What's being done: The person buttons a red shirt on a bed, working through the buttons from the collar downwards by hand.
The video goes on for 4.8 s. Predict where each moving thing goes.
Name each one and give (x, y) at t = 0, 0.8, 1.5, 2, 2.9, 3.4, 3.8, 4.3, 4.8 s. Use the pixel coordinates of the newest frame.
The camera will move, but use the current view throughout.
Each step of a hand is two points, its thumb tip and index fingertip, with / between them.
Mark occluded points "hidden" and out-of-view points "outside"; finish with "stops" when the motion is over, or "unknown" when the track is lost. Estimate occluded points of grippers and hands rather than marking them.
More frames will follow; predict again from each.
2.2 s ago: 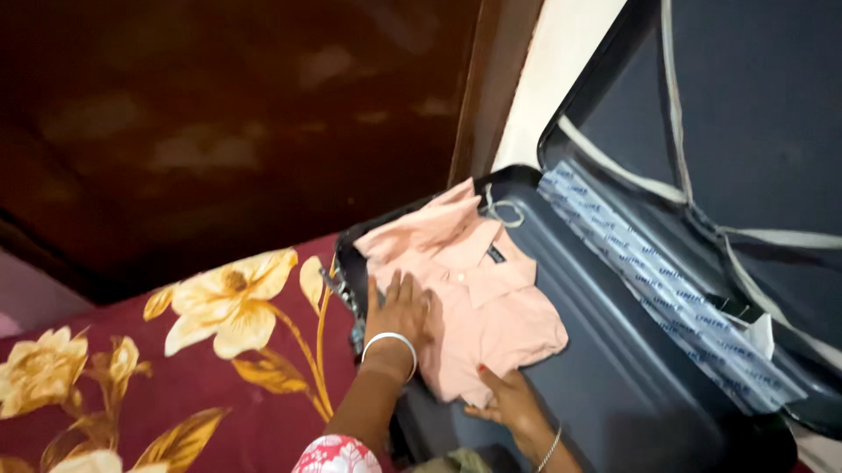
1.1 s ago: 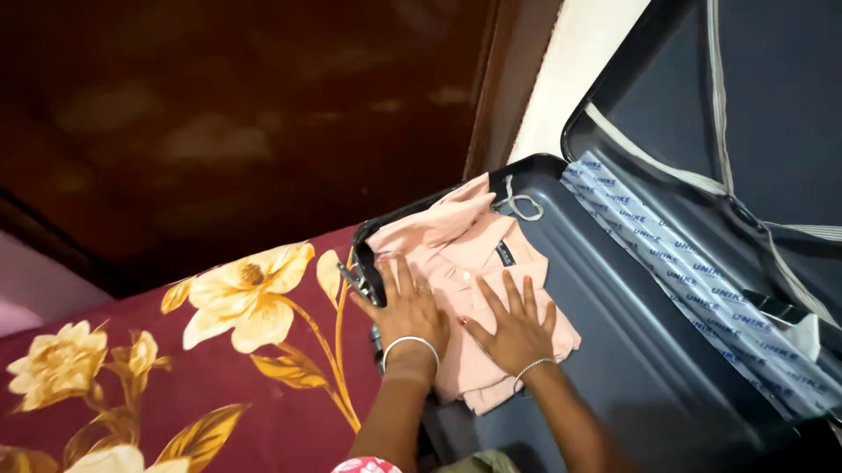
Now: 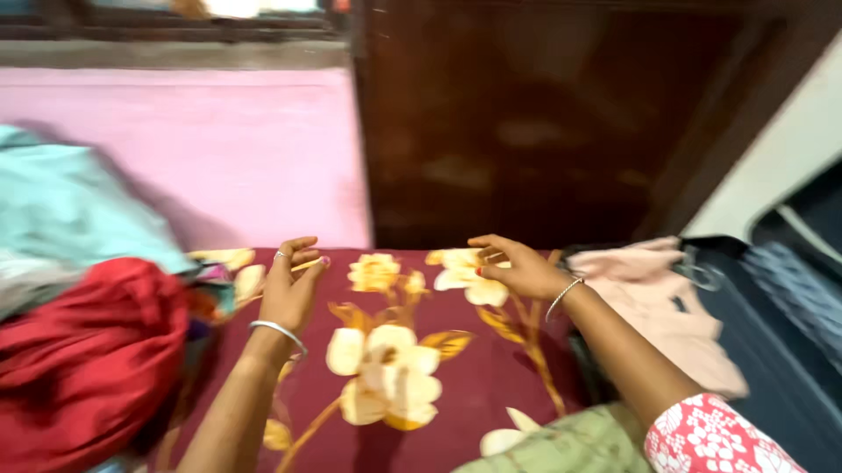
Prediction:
red button-up shirt: (89, 361) (102, 329) (45, 410) (282, 254) (441, 360) (443, 350) (447, 350) (432, 348) (418, 350)
left hand: (325, 261)/(315, 243) (93, 413)/(68, 357) (109, 380)/(136, 365) (240, 337)/(223, 266) (359, 343)/(362, 336) (341, 330)/(342, 324) (387, 428)/(374, 349) (371, 341)/(328, 327) (369, 331)/(323, 304)
right hand: (481, 273)/(472, 243) (184, 358)/(171, 311) (173, 397)/(154, 379) (380, 233)/(366, 211) (525, 357)/(530, 358) (499, 347)/(510, 332) (492, 366)/(492, 341) (474, 361)/(497, 344) (487, 352)/(492, 357)

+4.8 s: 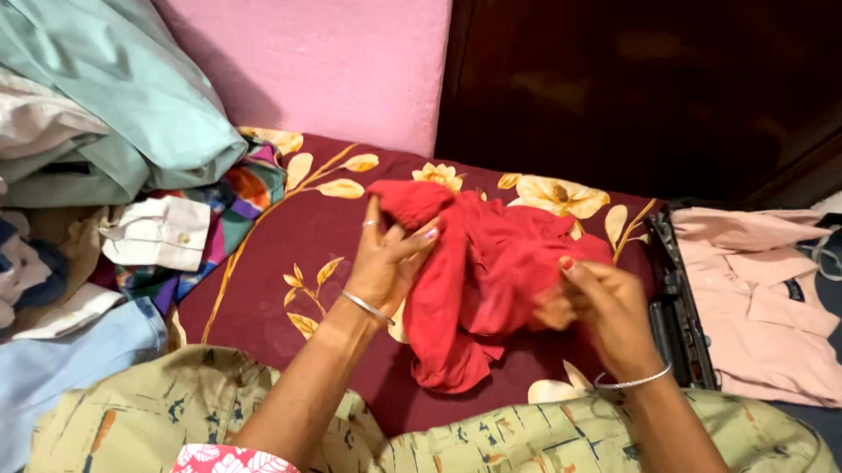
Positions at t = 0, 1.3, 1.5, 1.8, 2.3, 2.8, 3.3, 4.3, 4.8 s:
red button-up shirt: (484, 269) (499, 244) (501, 240) (504, 241) (535, 208) (668, 16) hidden (484, 344) (461, 342)
left hand: (423, 236)/(370, 196) (455, 266)/(456, 267) (470, 273)/(470, 273) (490, 329)/(460, 281) (436, 203)/(439, 196) unknown
right hand: (554, 282)/(556, 287) (529, 273)/(531, 221) (507, 294)/(502, 250) (522, 286)/(529, 267) (629, 146)/(634, 142) outside unknown

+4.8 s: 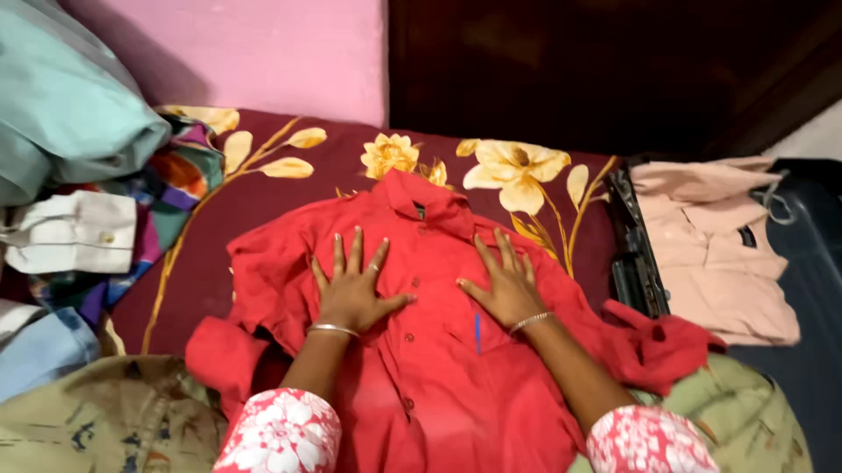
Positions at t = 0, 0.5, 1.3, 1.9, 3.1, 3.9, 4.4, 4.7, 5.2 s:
red button-up shirt: (424, 335) (419, 319) (421, 332) (421, 334) (423, 331) (414, 313) stops
left hand: (414, 304)/(385, 241) (416, 261)/(406, 235) (416, 251)/(417, 255) (421, 255)/(424, 252) (421, 263)/(423, 260) (412, 296)/(390, 242) (406, 285)/(396, 258) (411, 293)/(403, 272) (407, 296)/(404, 281)
right hand: (459, 285)/(479, 236) (447, 289)/(446, 246) (432, 254)/(427, 254) (433, 259)/(429, 258) (441, 268)/(432, 259) (434, 303)/(454, 253) (431, 284)/(446, 244) (433, 294)/(422, 273) (429, 291)/(422, 283)

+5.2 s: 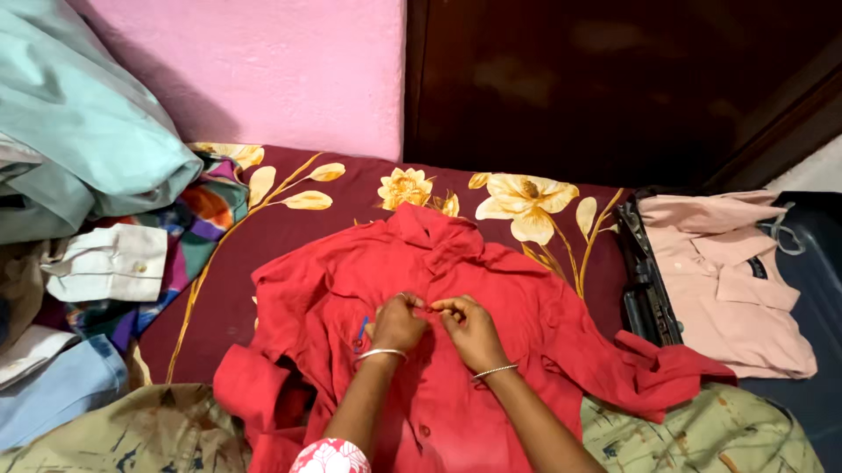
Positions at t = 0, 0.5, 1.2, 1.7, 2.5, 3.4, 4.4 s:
red button-up shirt: (432, 342) (427, 347) (424, 357) (423, 344) (430, 294) (428, 312) (428, 318)
left hand: (421, 320)/(418, 305) (421, 315)/(421, 317) (422, 316)/(423, 317) (397, 299)/(390, 280) (402, 214)/(388, 183) (427, 310)/(420, 289) (427, 292)/(423, 290)
right hand: (443, 315)/(436, 307) (435, 318)/(434, 317) (435, 317)/(431, 316) (465, 316)/(484, 278) (458, 238)/(476, 206) (442, 297)/(437, 282) (436, 293)/(440, 292)

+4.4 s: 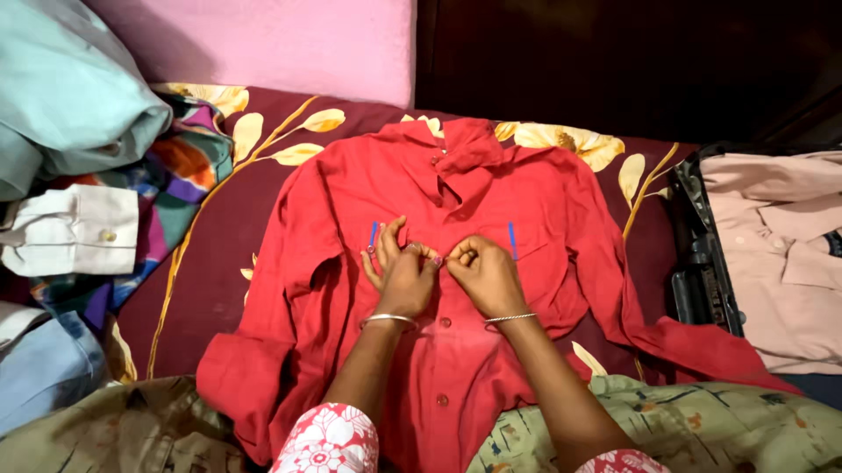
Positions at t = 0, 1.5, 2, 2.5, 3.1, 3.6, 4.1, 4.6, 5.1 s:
red button-up shirt: (441, 289) (445, 271) (442, 277) (443, 280) (445, 280) (445, 279) (447, 270) (438, 267) (434, 267)
left hand: (440, 260)/(435, 258) (445, 329)/(441, 320) (439, 323)/(435, 315) (445, 310)/(440, 313) (447, 309)/(449, 306) (440, 318)/(427, 279) (427, 241)/(423, 203) (410, 261)/(401, 231) (387, 251)/(381, 247)
right hand: (450, 262)/(455, 261) (462, 338)/(455, 312) (464, 329)/(455, 315) (459, 314)/(459, 311) (461, 324)/(457, 317) (470, 343)/(488, 285) (472, 263)/(478, 217) (481, 263)/(483, 219) (479, 281)/(488, 280)

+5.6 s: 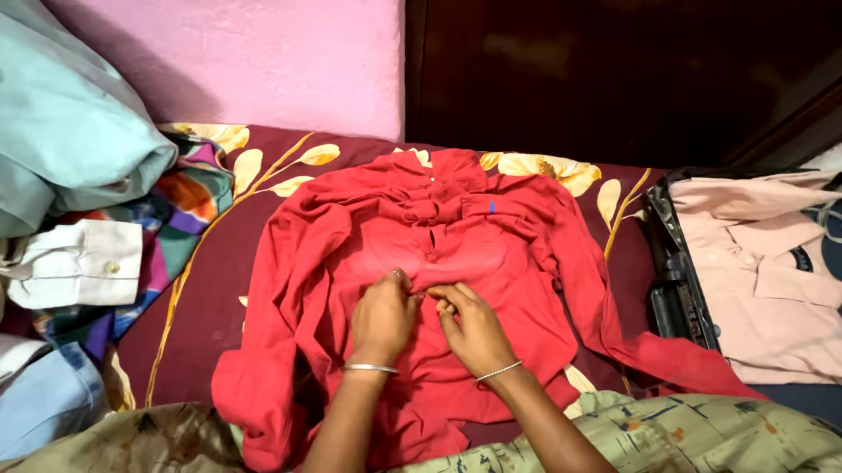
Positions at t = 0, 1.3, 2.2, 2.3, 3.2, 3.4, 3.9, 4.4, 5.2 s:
left hand: (417, 295)/(405, 288) (425, 301)/(422, 282) (425, 302)/(426, 289) (426, 304)/(429, 291) (419, 333)/(415, 245) (421, 363)/(416, 253) (414, 438)/(422, 305) (415, 315)/(408, 301) (422, 313)/(420, 315)
right hand: (444, 310)/(432, 293) (438, 307)/(444, 306) (441, 305)/(443, 302) (442, 307)/(443, 302) (468, 296)/(473, 246) (467, 296)/(470, 247) (496, 385)/(481, 291) (453, 330)/(438, 314) (438, 318)/(435, 310)

